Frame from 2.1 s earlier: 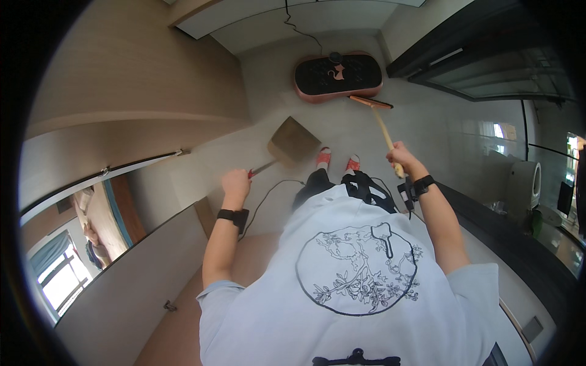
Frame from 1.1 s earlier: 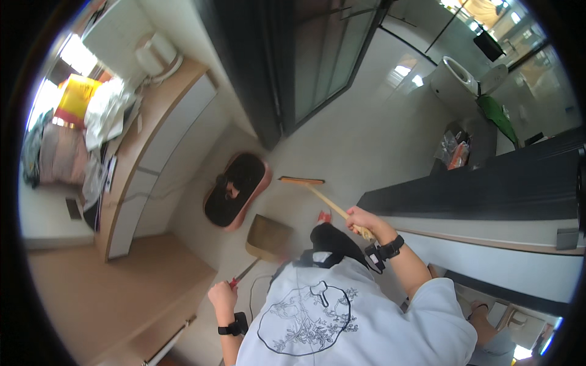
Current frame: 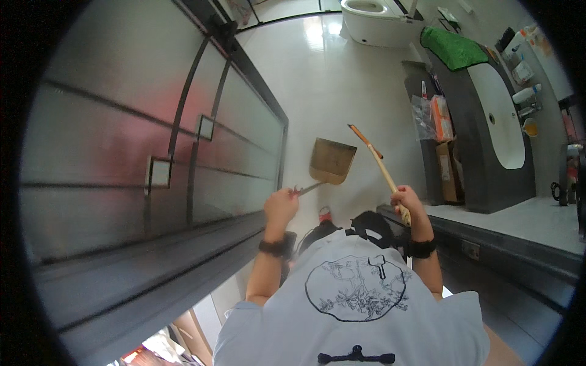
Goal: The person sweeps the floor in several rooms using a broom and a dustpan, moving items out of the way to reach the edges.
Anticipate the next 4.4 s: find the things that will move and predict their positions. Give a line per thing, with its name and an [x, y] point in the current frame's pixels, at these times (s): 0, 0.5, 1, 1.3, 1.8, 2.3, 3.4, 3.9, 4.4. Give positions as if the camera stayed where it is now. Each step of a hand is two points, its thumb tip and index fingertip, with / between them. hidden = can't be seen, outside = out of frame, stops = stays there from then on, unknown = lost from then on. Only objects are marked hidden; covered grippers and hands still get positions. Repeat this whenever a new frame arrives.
orange broom with wooden handle: [382, 168] [384, 125] [362, 85] [359, 94] [375, 88] [379, 51] [390, 70] [389, 92] [360, 83]
long-handled tan dustpan: [331, 162] [326, 136] [304, 107] [305, 110] [320, 103] [332, 90] [321, 91] [312, 93] [307, 94]
left hand: [296, 196]/[293, 194] [292, 161]/[287, 162] [271, 143]/[267, 146] [278, 142]/[274, 144] [291, 137]/[288, 137] [307, 124]/[303, 125] [295, 122]/[292, 122] [289, 121]/[287, 121] [281, 118]/[279, 119]
right hand: [393, 197]/[396, 190] [400, 143]/[402, 141] [381, 106]/[384, 103] [378, 113]/[381, 111] [386, 106]/[389, 105] [385, 70]/[387, 69] [413, 102]/[413, 103] [397, 124]/[398, 122] [400, 104]/[402, 103]

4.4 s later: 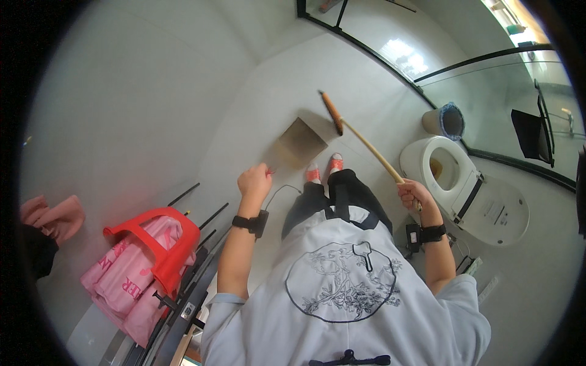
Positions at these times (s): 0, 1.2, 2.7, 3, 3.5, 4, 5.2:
orange broom with wooden handle: [364, 143] [433, 84] [471, 94] [471, 81] [451, 71] [458, 83] [454, 79]
long-handled tan dustpan: [300, 144] [328, 86] [365, 73] [371, 50] [363, 36] [371, 37] [371, 40]
left hand: [268, 172]/[265, 172] [291, 129]/[286, 129] [322, 97]/[317, 96] [328, 71]/[325, 70] [327, 49]/[323, 48] stops
right hand: [399, 184]/[402, 184] [448, 123]/[446, 119] [484, 92]/[484, 94] [480, 79]/[481, 76] [464, 83]/[469, 85] [467, 79]/[468, 80] [466, 108]/[465, 106]

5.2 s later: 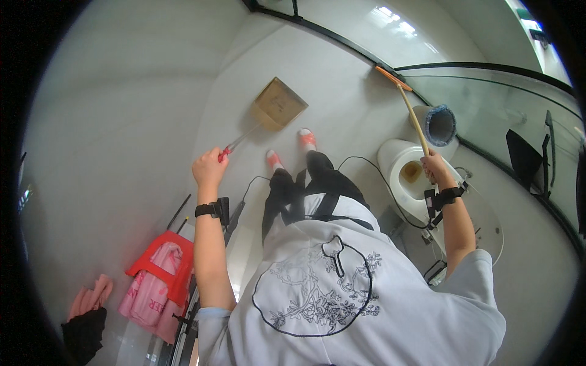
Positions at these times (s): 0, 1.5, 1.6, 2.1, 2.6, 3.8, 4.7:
orange broom with wooden handle: [412, 114] [395, 123] [387, 124] [358, 118] [340, 140] [276, 171] [235, 83]
long-handled tan dustpan: [278, 104] [269, 111] [268, 112] [253, 125] [246, 144] [210, 208] [191, 223]
left hand: [223, 156]/[219, 155] [215, 152]/[211, 153] [215, 153]/[211, 154] [214, 167]/[210, 166] [217, 188]/[215, 187] [213, 227]/[212, 227] [207, 245]/[207, 245]
right hand: [422, 158]/[422, 152] [404, 177]/[404, 166] [398, 182]/[399, 168] [386, 167]/[385, 163] [355, 175]/[358, 169] [311, 198]/[312, 190] [267, 101]/[269, 98]

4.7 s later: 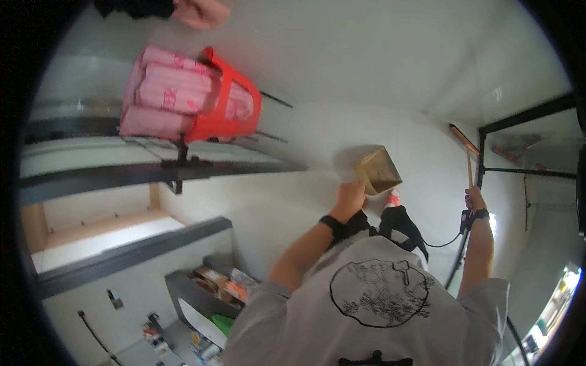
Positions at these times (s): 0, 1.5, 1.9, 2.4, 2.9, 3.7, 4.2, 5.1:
orange broom with wooden handle: [469, 165] [416, 186] [345, 197] [327, 185] [312, 227] [329, 235] [293, 209] [314, 210]
long-handled tan dustpan: [378, 170] [340, 201] [292, 225] [272, 236] [275, 233] [271, 249] [272, 250] [278, 226]
left hand: [363, 191]/[360, 190] [327, 217]/[328, 216] [288, 238]/[287, 238] [273, 246]/[273, 246] [272, 246]/[272, 245] [270, 260]/[271, 260] [272, 270]/[271, 272] [273, 256]/[272, 258]
right hand: [464, 191]/[466, 193] [421, 222]/[424, 227] [378, 227]/[382, 228] [346, 216]/[349, 210] [339, 244]/[341, 242] [348, 260]/[352, 250] [318, 226]/[319, 223] [342, 229]/[348, 218]

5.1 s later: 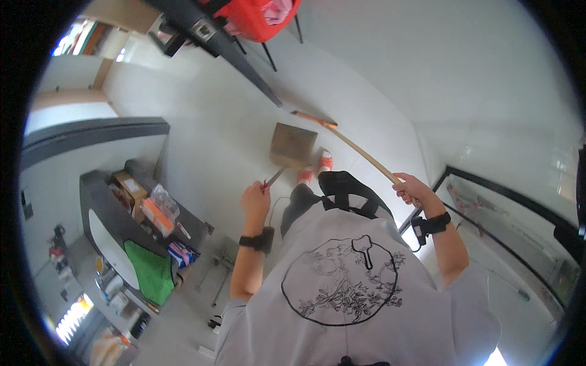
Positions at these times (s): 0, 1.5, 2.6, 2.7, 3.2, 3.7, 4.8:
orange broom with wooden handle: [357, 149] [389, 172] [350, 216] [353, 226] [397, 263] [317, 247] [314, 223]
long-handled tan dustpan: [292, 146] [313, 140] [318, 178] [318, 187] [321, 197] [262, 202] [233, 185]
left hand: [266, 187]/[262, 190] [268, 162]/[262, 162] [275, 179]/[271, 176] [277, 187]/[273, 184] [260, 198]/[257, 195] [215, 194]/[213, 192] [197, 183]/[196, 180]
right hand: [394, 188]/[393, 177] [386, 213]/[387, 209] [348, 252]/[348, 243] [348, 267]/[348, 257] [383, 275]/[383, 278] [291, 272]/[297, 270] [296, 237]/[297, 239]

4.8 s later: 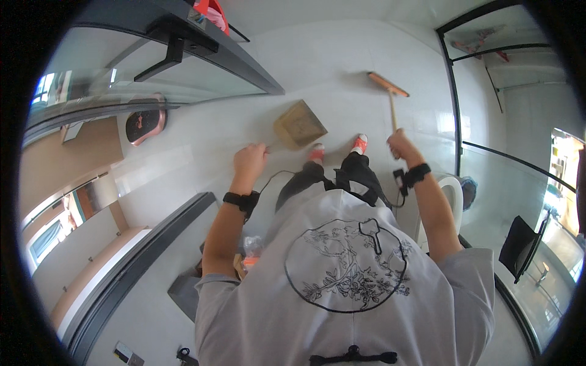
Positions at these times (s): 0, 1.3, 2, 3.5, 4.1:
orange broom with wooden handle: [392, 109] [425, 142] [378, 142] [398, 149] [461, 171]
long-handled tan dustpan: [299, 125] [304, 115] [321, 114] [322, 107] [353, 98]
left hand: [265, 153]/[262, 152] [257, 145]/[253, 142] [275, 145]/[271, 140] [259, 125]/[255, 124] [278, 111]/[272, 107]
right hand: [390, 136]/[392, 137] [421, 160]/[423, 163] [389, 186]/[387, 180] [400, 183]/[399, 179] [452, 176]/[454, 180]

